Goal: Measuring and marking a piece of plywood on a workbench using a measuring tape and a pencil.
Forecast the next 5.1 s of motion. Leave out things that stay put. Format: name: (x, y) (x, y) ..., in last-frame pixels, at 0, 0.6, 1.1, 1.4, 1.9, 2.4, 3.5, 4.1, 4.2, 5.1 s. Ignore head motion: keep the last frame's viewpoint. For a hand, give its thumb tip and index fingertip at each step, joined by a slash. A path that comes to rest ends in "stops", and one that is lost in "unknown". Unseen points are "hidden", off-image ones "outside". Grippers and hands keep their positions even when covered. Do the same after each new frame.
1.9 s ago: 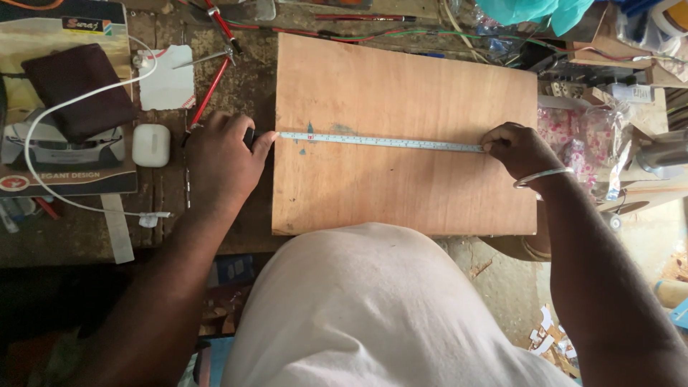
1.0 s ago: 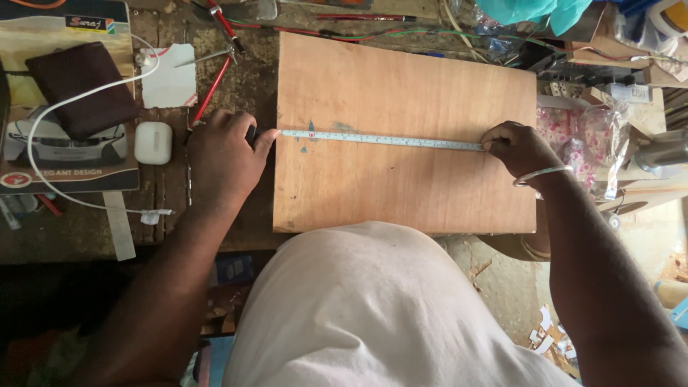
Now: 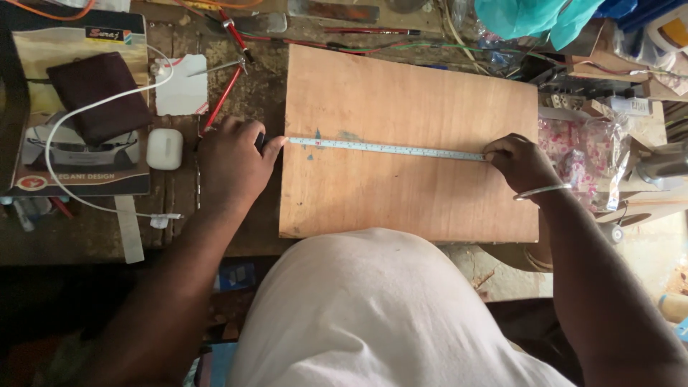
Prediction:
black tape measure: (259, 141) (260, 141) (256, 143) (256, 141) (256, 142) (257, 141) (329, 166) hidden hidden (251, 135)
metal compass with red pencil: (239, 45) (239, 45) (239, 45) (239, 45) (239, 45) (239, 45) (239, 45) (239, 45) (239, 45) (413, 98)
left hand: (283, 141)/(258, 138) (283, 141)/(259, 139) (279, 142)/(256, 135) (279, 142)/(255, 135) (279, 142)/(256, 136) (279, 141)/(256, 140) (363, 186)/(332, 152) (269, 120)/(247, 108) (265, 100)/(243, 93) (392, 109)/(391, 105)
right hand: (489, 157)/(488, 153) (489, 158)/(488, 153) (485, 159)/(484, 155) (485, 158)/(484, 154) (486, 158)/(485, 154) (487, 157)/(487, 153) (410, 187)/(411, 178) (438, 187)/(437, 176) (437, 186)/(436, 177) (455, 177)/(454, 174)

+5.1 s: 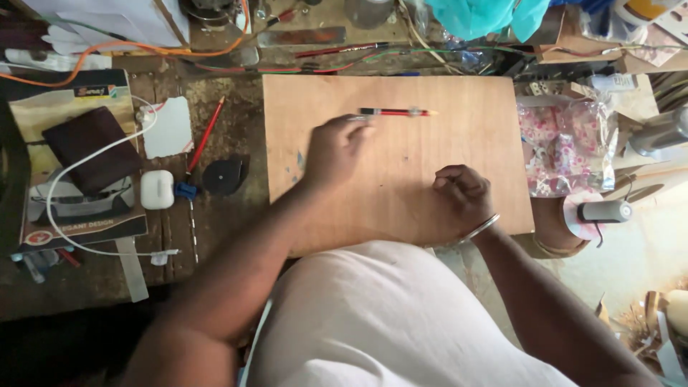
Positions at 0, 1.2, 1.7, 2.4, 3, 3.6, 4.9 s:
metal compass with red pencil: (378, 113) (447, 145) stops
left hand: (361, 127)/(361, 122) (426, 150)/(423, 150) (419, 151)/(422, 152) (418, 151)/(422, 153) (415, 153)/(418, 157) stops
right hand: (438, 182)/(437, 179) (509, 135)/(502, 128) (460, 162)/(455, 154) stops

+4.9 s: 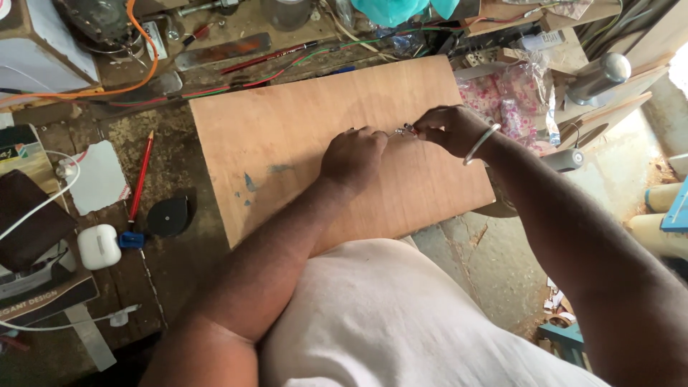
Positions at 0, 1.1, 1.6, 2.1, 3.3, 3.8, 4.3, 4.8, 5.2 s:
metal compass with red pencil: (407, 130) (407, 127) (396, 125) (366, 121) (326, 162) (326, 159) (332, 185) (322, 142) (335, 103)
left hand: (375, 148)/(378, 148) (374, 148)/(379, 147) (376, 146)/(372, 148) (367, 158)/(359, 161) (223, 242)/(214, 237) (222, 241)/(213, 236) (221, 240)/(212, 236) (220, 240)/(211, 236) (212, 237)/(192, 225)
right hand: (421, 138)/(417, 132) (417, 128)/(415, 121) (391, 130)/(398, 118) (370, 133)/(369, 123) (339, 162)/(338, 156) (338, 161)/(336, 155) (351, 181)/(345, 175) (336, 147)/(335, 139) (343, 107)/(344, 102)

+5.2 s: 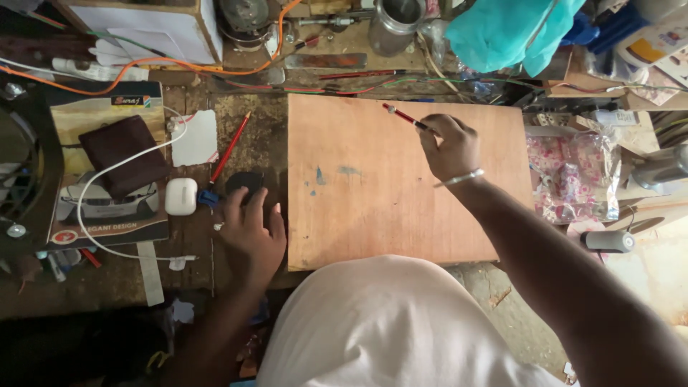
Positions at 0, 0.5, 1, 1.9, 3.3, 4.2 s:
black tape measure: (246, 185) (251, 182) (373, 236) (305, 177) (304, 184) (304, 186)
metal compass with red pencil: (415, 123) (401, 112) stops
left hand: (276, 207)/(264, 191) (270, 190)/(252, 168) (386, 241)/(374, 221) (321, 180)/(299, 171) stops
right hand: (420, 128)/(422, 124) (412, 150)/(410, 136) (391, 237)/(389, 230) (489, 181)/(490, 175) stops

